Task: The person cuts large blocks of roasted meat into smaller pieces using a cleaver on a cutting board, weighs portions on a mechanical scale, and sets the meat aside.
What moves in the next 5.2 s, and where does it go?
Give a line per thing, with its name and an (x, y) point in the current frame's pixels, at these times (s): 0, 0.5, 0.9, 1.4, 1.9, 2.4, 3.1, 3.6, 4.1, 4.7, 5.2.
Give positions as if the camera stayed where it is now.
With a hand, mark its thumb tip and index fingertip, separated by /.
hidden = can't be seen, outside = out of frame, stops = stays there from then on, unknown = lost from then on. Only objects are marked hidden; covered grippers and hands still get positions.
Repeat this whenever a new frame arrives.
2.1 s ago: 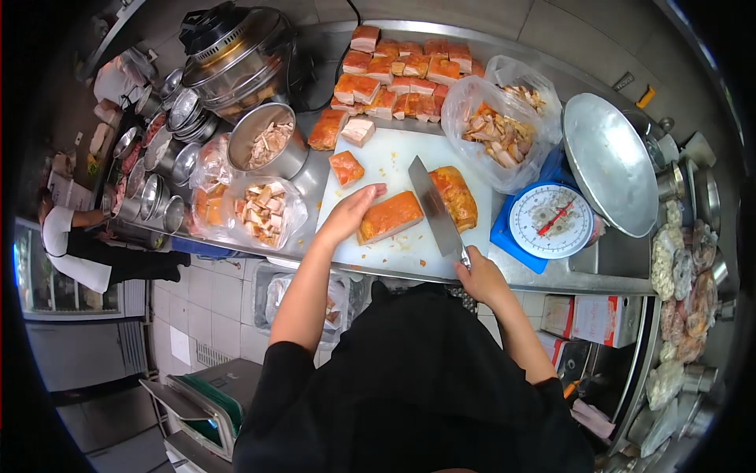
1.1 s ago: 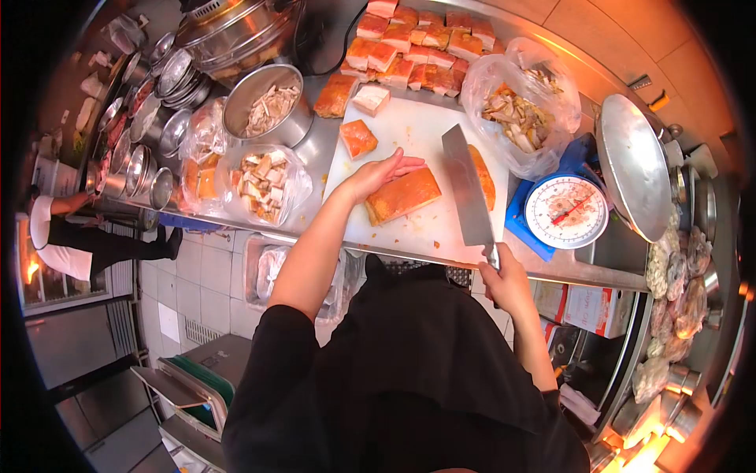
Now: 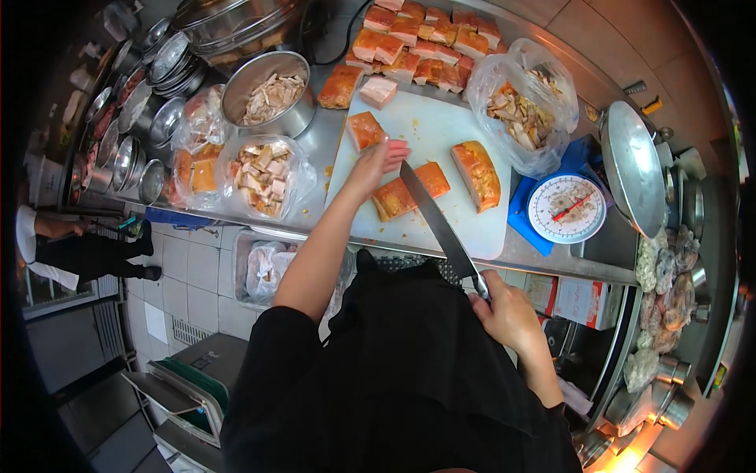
steel cleaver: (442, 228) (448, 203) (458, 216) (469, 227) (481, 216) (459, 224) (454, 224) (455, 226) (432, 195) (422, 183) (466, 164)
orange-skinned roast pork block: (410, 192) (421, 169) (426, 174) (430, 176) (430, 185) (436, 185) (435, 183) (436, 183) (436, 178) (435, 178) (442, 181)
left hand: (387, 136)/(408, 146) (415, 187)/(401, 155) (420, 192)/(410, 165) (425, 195)/(415, 173) (419, 202)/(418, 187) (422, 202)/(418, 186) (420, 203)/(417, 186) (415, 204)/(411, 183) (413, 205)/(412, 186) (413, 204)/(411, 182) (385, 186)/(373, 154)
right hand: (473, 295)/(483, 276) (477, 269)/(487, 253) (488, 283)/(500, 269) (502, 295)/(510, 280) (505, 290)/(512, 273) (486, 289)/(495, 272) (481, 291)/(492, 278) (483, 291)/(497, 280) (456, 250)/(470, 246) (441, 230)/(451, 226) (477, 232)/(485, 225)

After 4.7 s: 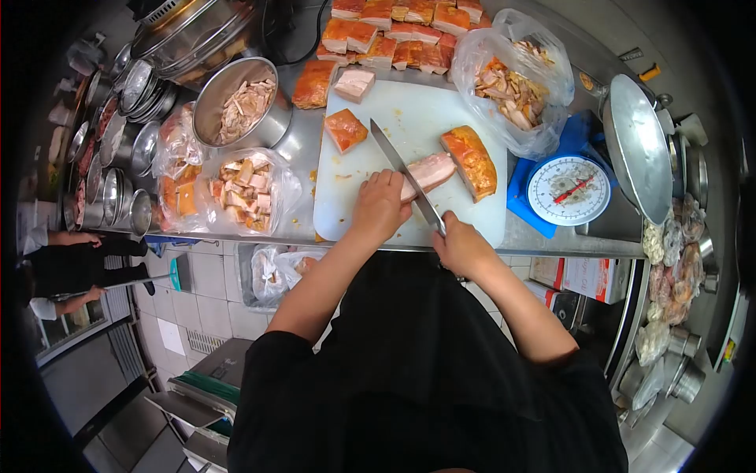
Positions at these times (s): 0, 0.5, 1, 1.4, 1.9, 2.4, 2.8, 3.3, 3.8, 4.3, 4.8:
steel cleaver: (411, 181) (455, 158) (531, 196) (513, 194) (517, 205) (542, 217) (540, 224) (540, 234) (522, 189) (516, 184) (544, 180)
orange-skinned roast pork block: (423, 176) (431, 180) (439, 182) (448, 175) (604, 113) (642, 147) (659, 163) (652, 154) outside outside outside
left hand: (404, 202)/(399, 180) (371, 189)/(354, 158) (434, 181)/(432, 158) (446, 193)/(439, 150) (593, 134)/(587, 61) (649, 162)/(637, 116) (663, 160)/(656, 115) (656, 161)/(648, 122) outside outside (475, 6)/outside
right hand: (435, 229)/(446, 223) (473, 231)/(481, 221) (530, 258)/(531, 256) (525, 263)/(528, 254) (530, 264)/(530, 255) (546, 278)/(545, 268) (547, 280)/(546, 266) (553, 278)/(551, 265) (537, 256)/(539, 254) (525, 246)/(527, 249) (540, 247)/(542, 245)

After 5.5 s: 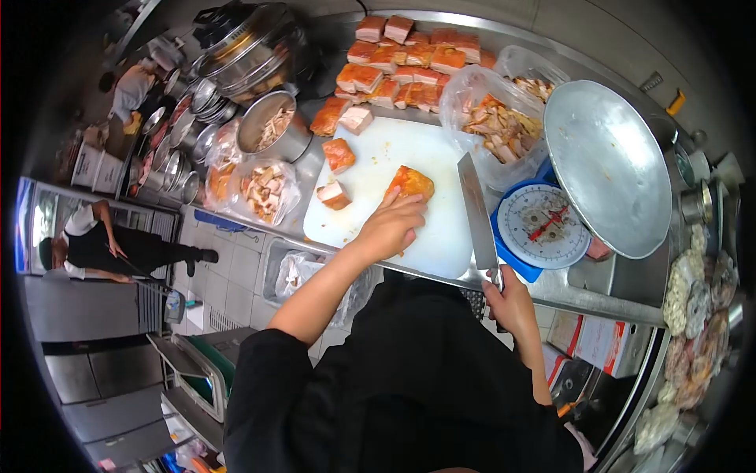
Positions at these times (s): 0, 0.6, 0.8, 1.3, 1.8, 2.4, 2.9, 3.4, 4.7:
steel cleaver: (478, 218) (464, 228) (459, 222) (378, 218) (368, 226) (349, 204) (417, 211) (400, 220) (361, 222)
golden-brown roast pork slab: (406, 197) (404, 201) (404, 201) (404, 201) (404, 201) (404, 201) (425, 184) stops
small roast pork end piece: (333, 195) (324, 196) (321, 196) (344, 211) (347, 218) (348, 215) (342, 230) (335, 217) (348, 214)
left hand: (407, 230)/(419, 223) (314, 181)/(311, 187) (311, 179)/(312, 175) (341, 199)/(339, 199) (344, 205)/(340, 206) (346, 206)/(341, 205) (349, 234)/(343, 213) (324, 205)/(335, 197) (345, 219)/(345, 204)
right hand: (485, 280)/(491, 274) (469, 279)/(478, 277) (460, 280)/(467, 275) (401, 272)/(413, 265) (401, 275)/(413, 265) (376, 243)/(383, 233) (437, 258)/(447, 251) (423, 266)/(434, 260) (394, 274)/(404, 263)

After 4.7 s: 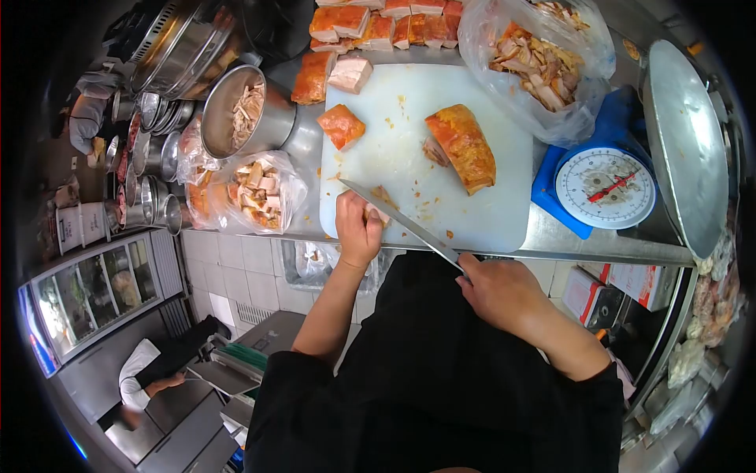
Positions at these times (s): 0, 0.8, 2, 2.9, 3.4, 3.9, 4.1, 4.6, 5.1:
steel cleaver: (404, 221) (392, 195) (466, 192) (450, 195) (437, 193) (409, 158) (419, 169) (400, 144) (455, 181)
small roast pork end piece: (378, 207) (379, 209) (363, 217) hidden hidden hidden hidden hidden (359, 212)
small square roast pork piece: (341, 127) (341, 127) (353, 150) (402, 174) (401, 172) (404, 172) (402, 172) (402, 170) (390, 173)
left hand: (373, 211)/(368, 191) (378, 209)/(369, 194) (325, 158)/(350, 120) (399, 169)/(392, 150) (397, 168)/(393, 149) (399, 170)/(395, 150) (400, 171)/(396, 148) (397, 169)/(391, 148) (365, 206)/(349, 171)
right hand: (462, 281)/(470, 265) (434, 235)/(443, 223) (491, 251)/(502, 241) (486, 256)/(495, 240) (470, 257)/(481, 242) (440, 213)/(451, 205) (447, 226)/(457, 218) (433, 190)/(435, 169) (479, 237)/(484, 220)

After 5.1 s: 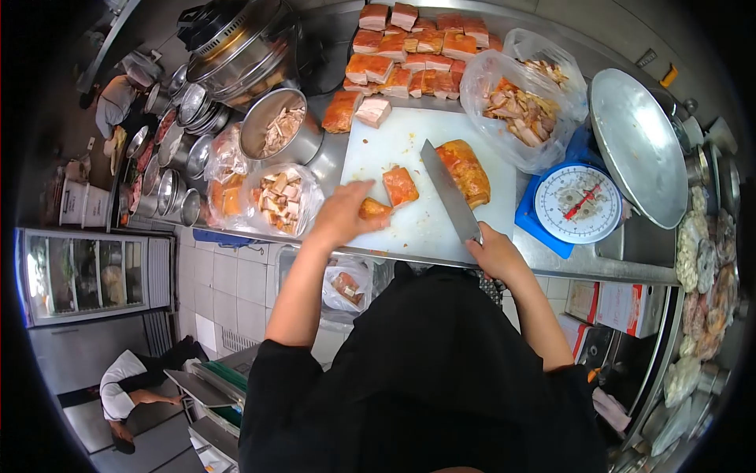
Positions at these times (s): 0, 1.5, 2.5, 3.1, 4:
steel cleaver: (451, 195) (457, 201) (459, 199) (457, 213) (467, 221)
small roast pork end piece: (374, 209) hidden (402, 188) (665, 143) (636, 154)
small square roast pork piece: (400, 186) (414, 184) (403, 171) (671, 130) (644, 146)
left hand: (378, 210)/(367, 182) (420, 191)/(399, 150) (412, 180)/(406, 145) (673, 157)/(674, 87) (644, 184)/(643, 109)
right hand: (470, 239)/(475, 230) (473, 248)/(477, 241) (476, 247)/(481, 236) (475, 253)/(477, 239) (489, 258)/(480, 242)

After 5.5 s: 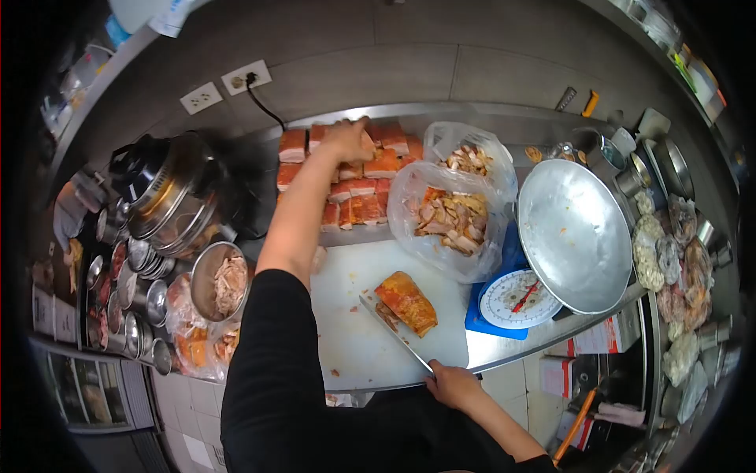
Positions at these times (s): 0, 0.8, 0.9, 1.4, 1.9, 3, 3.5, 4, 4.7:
steel cleaver: (397, 332) (397, 335) (394, 334) (463, 325) (448, 340) (400, 318) (399, 349) (405, 353) (389, 357)
golden-brown roast pork slab: (406, 303) (406, 303) (406, 303) (406, 303) (419, 288) stops
small roast pork end piece: (364, 144) (346, 146) (346, 146) (346, 146) (346, 146) (346, 146) (346, 146) hidden hidden
small square roast pork piece: (364, 134) (345, 134) stops
pork trimmings: (386, 313) (386, 313) (386, 313) (389, 314) (391, 313) (391, 313) (356, 347) (374, 348) (361, 342)
left hand: (368, 152)/(364, 114) (313, 139)/(289, 114) (282, 172)/(268, 155) (395, 325)/(380, 302) (382, 290)/(358, 270) (326, 302)/(311, 288) (334, 348)/(312, 337) (365, 339)/(351, 326) (368, 345)/(333, 336)
right hand: (428, 377)/(433, 369) (427, 377)/(433, 368) (427, 377)/(432, 366) (477, 370)/(487, 362) (471, 385)/(481, 374) (430, 352)/(435, 338) (439, 377)/(443, 365) (425, 387)/(425, 384) (414, 389)/(415, 387)

